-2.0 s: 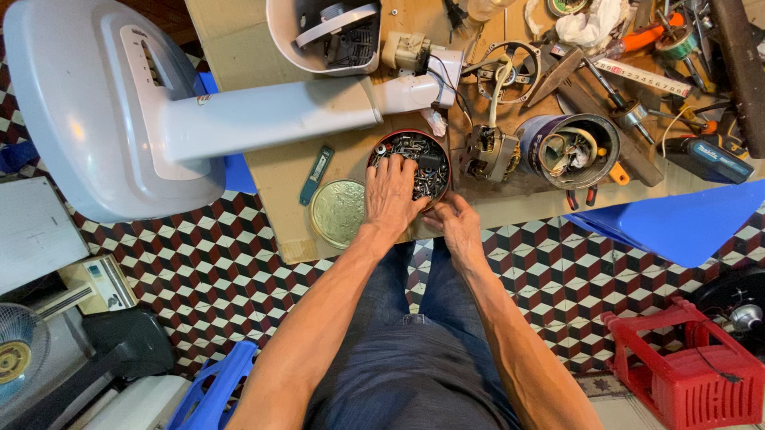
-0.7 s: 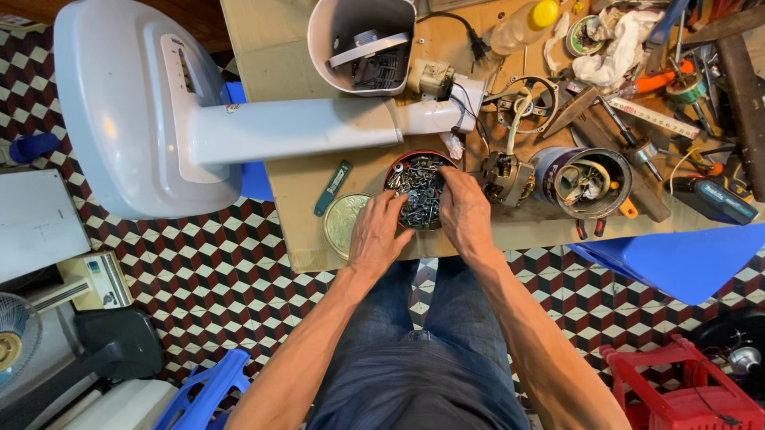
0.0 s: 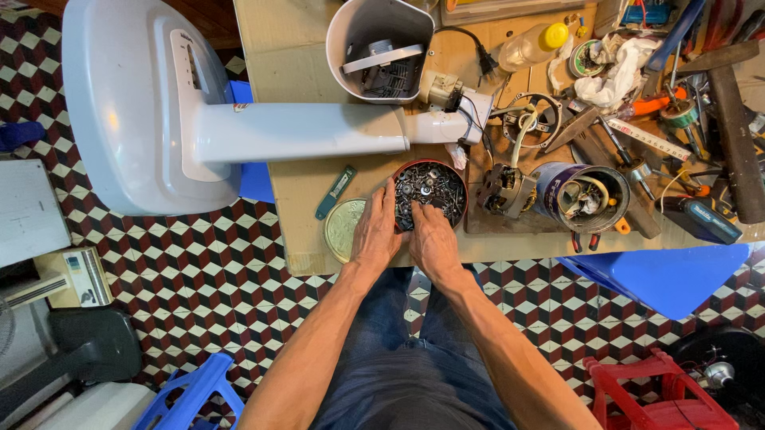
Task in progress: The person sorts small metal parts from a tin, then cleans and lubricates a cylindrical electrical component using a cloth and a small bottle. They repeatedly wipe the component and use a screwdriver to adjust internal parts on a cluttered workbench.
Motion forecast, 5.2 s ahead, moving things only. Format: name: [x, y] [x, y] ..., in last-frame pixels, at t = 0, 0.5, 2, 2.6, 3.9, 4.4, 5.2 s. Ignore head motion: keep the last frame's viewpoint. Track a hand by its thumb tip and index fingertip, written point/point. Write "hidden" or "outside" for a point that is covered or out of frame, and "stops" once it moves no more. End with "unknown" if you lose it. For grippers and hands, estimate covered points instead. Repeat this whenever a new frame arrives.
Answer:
round red tin of screws: [429, 196] [426, 198] [469, 166] [648, 106] [701, 77] [693, 68] [655, 67]
left hand: [408, 237]/[387, 178] [423, 228]/[404, 171] [423, 193]/[408, 139] [596, 146]/[570, 83] [645, 126]/[607, 78] [638, 135]/[589, 82] [610, 120]/[590, 82]
right hand: [417, 231]/[417, 199] [459, 229]/[465, 225] [532, 194]/[533, 146] [695, 77]/[711, 69] [752, 97]/[763, 56] outside outside/[731, 4]

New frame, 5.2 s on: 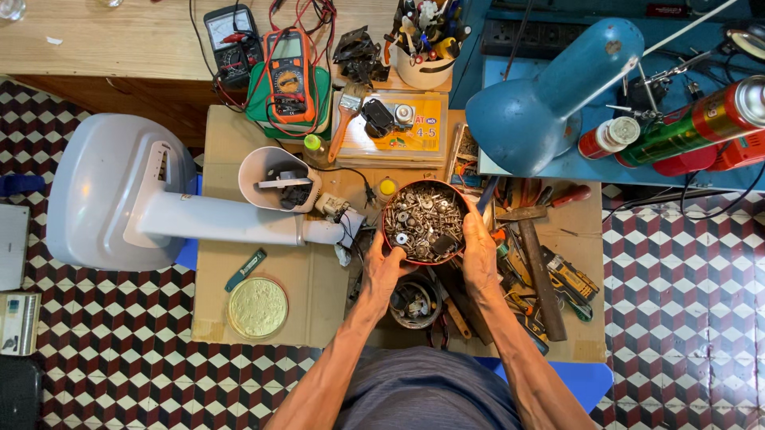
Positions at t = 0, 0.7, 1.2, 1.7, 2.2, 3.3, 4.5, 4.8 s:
round red tin of screws: [426, 222] [423, 223] [423, 231] [420, 228] [418, 229] [441, 242] [444, 220] [442, 220]
left hand: [402, 250]/[399, 224] [396, 254]/[389, 224] [398, 258]/[393, 230] [394, 254]/[392, 228] [396, 255]/[394, 233] [335, 205]/[339, 206] [359, 214]/[358, 209] [401, 205]/[399, 199]
right hand: [470, 214]/[465, 194] [468, 216]/[460, 196] [464, 225]/[457, 204] [462, 223]/[459, 204] [459, 227]/[458, 207] [459, 286]/[467, 263] [456, 264]/[463, 246] [456, 261]/[470, 238]

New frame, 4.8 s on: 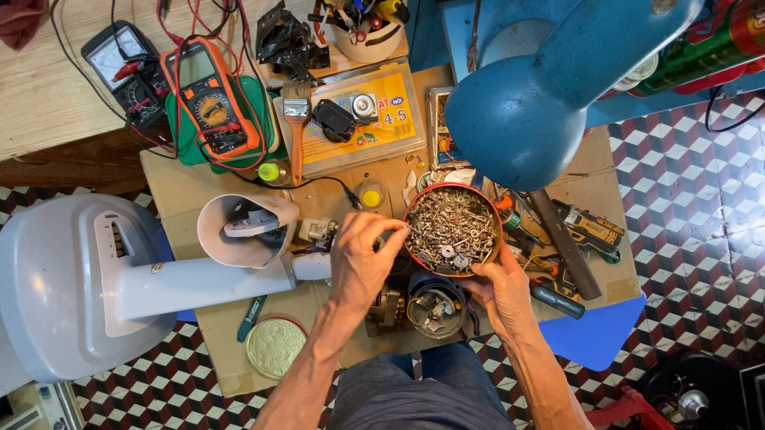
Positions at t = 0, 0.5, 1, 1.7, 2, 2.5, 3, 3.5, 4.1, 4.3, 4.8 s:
round red tin of screws: [452, 231] [445, 255] [437, 279] [428, 310] [358, 362] [315, 355] [300, 334] [300, 334] [302, 325] [306, 321] [296, 313]
printed red tin lid with gold underside: [276, 348] [276, 348] [276, 348] [276, 348] [276, 348] [286, 346] [205, 395] [290, 334] [302, 320] [306, 319] [290, 312]
left hand: [402, 234]/[397, 227] [408, 243]/[387, 216] [394, 286]/[387, 254] [424, 327]/[391, 286] [310, 390]/[315, 357] [264, 366]/[257, 368] [209, 428]/[195, 419] [272, 357]/[255, 343] [270, 331]/[262, 313] [271, 330]/[265, 316] [260, 336]/[262, 323]
right hand: [477, 267]/[484, 231] [475, 287]/[466, 250] [480, 296]/[466, 261] [476, 310]/[464, 263] [405, 354]/[387, 318] [352, 361]/[353, 340] [333, 347]/[344, 320] [331, 333]/[347, 319] [318, 335]/[327, 316] [323, 331]/[332, 316] [301, 347]/[312, 324]

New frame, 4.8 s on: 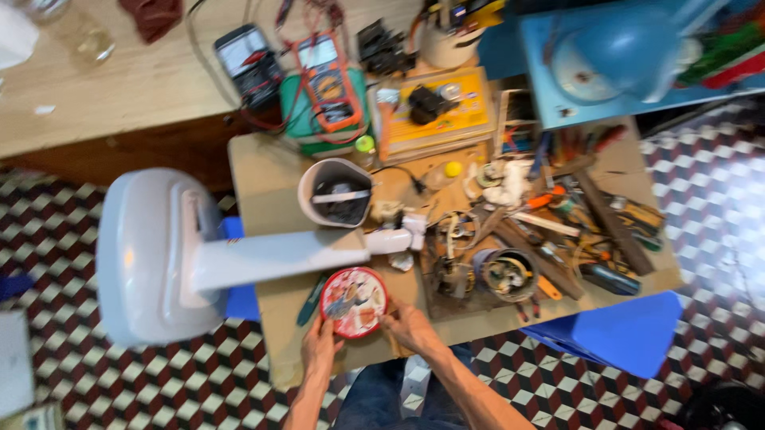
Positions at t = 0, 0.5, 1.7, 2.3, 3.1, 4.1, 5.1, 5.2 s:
round red tin of screws: [356, 306] [362, 290] stops
small white flip-cap bottle with red label: [681, 57] [681, 57] [681, 57] [681, 57] [689, 45] [593, 184] [576, 192] [578, 192]
left hand: [330, 319]/[327, 311] [417, 271]/[422, 263] [497, 217]/[485, 208] [506, 222]/[491, 211] [544, 212]/[526, 200] [625, 191]/[597, 171] [593, 201]/[584, 160] [592, 202]/[586, 162]
right hand: [381, 316]/[386, 299] [520, 307]/[521, 290] [641, 184]/[613, 176] [654, 158]/[636, 148] [681, 44]/[711, 23] [653, 134]/[618, 146] [632, 151]/[600, 157] [636, 150]/[602, 158]

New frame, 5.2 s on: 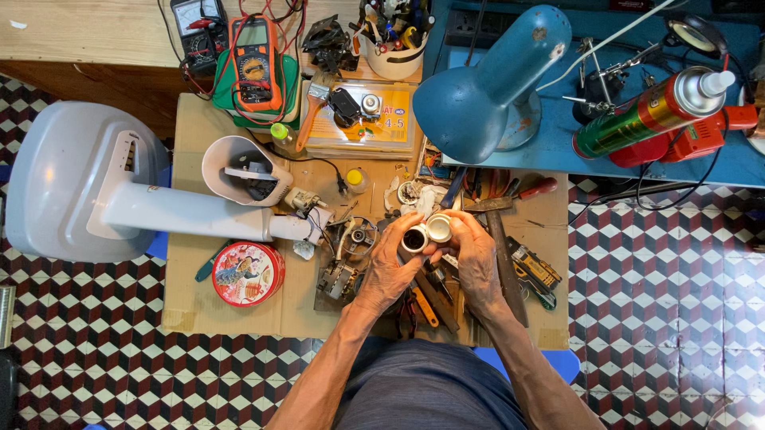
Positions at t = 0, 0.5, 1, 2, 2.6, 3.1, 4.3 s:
small white flip-cap bottle with red label: [415, 242] [428, 241] [459, 237] [489, 195] [493, 195] [467, 218] [441, 223]
handful of small dark washers: hidden hidden hidden hidden hidden [433, 202] [414, 210]
left hand: [421, 256]/[419, 216] [436, 257]/[435, 217] [476, 254]/[469, 212] [451, 157]/[480, 156] [429, 159]/[463, 152] [394, 177]/[437, 166] [398, 188]/[418, 178]
right hand: [457, 220]/[436, 216] [467, 224]/[444, 223] [480, 226]/[448, 226] [469, 192]/[498, 167] [502, 181]/[506, 174] [493, 210]/[470, 201] [454, 214]/[445, 205]

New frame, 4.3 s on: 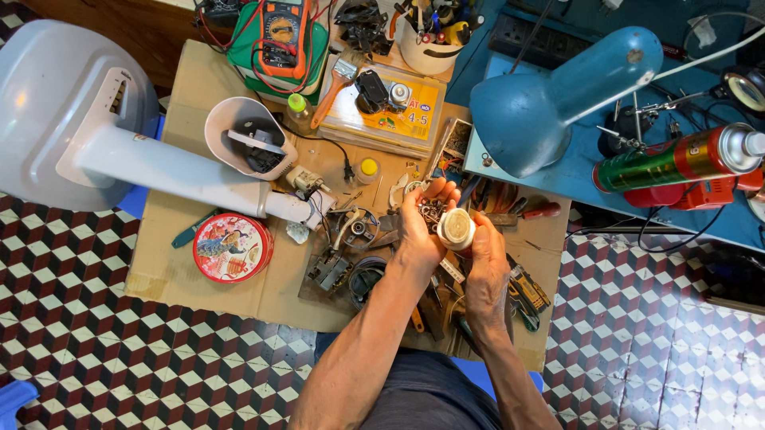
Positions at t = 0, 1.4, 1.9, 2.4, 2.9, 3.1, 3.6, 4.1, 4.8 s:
small white flip-cap bottle with red label: [457, 232] [443, 231] [442, 225] [437, 218] [462, 207] [460, 204] [449, 206] [429, 204] [414, 231]
handful of small dark washers: [430, 214] [414, 212] [407, 208] [391, 205] [385, 196] [383, 198] [400, 191] [402, 187] [396, 221]
left hand: [418, 187]/[442, 181] [389, 186]/[422, 190] [385, 185]/[415, 187] [372, 181]/[397, 182] [377, 173]/[384, 169] [376, 173]/[383, 169] [386, 165]/[403, 168] [374, 156]/[415, 167] [345, 190]/[406, 201]
right hand: [486, 231]/[472, 217] [475, 236]/[458, 211] [469, 232]/[454, 201] [471, 221]/[442, 198] [501, 221]/[476, 189] [496, 208]/[474, 184] [481, 209]/[461, 190] [456, 197]/[438, 185] [432, 226]/[415, 214]

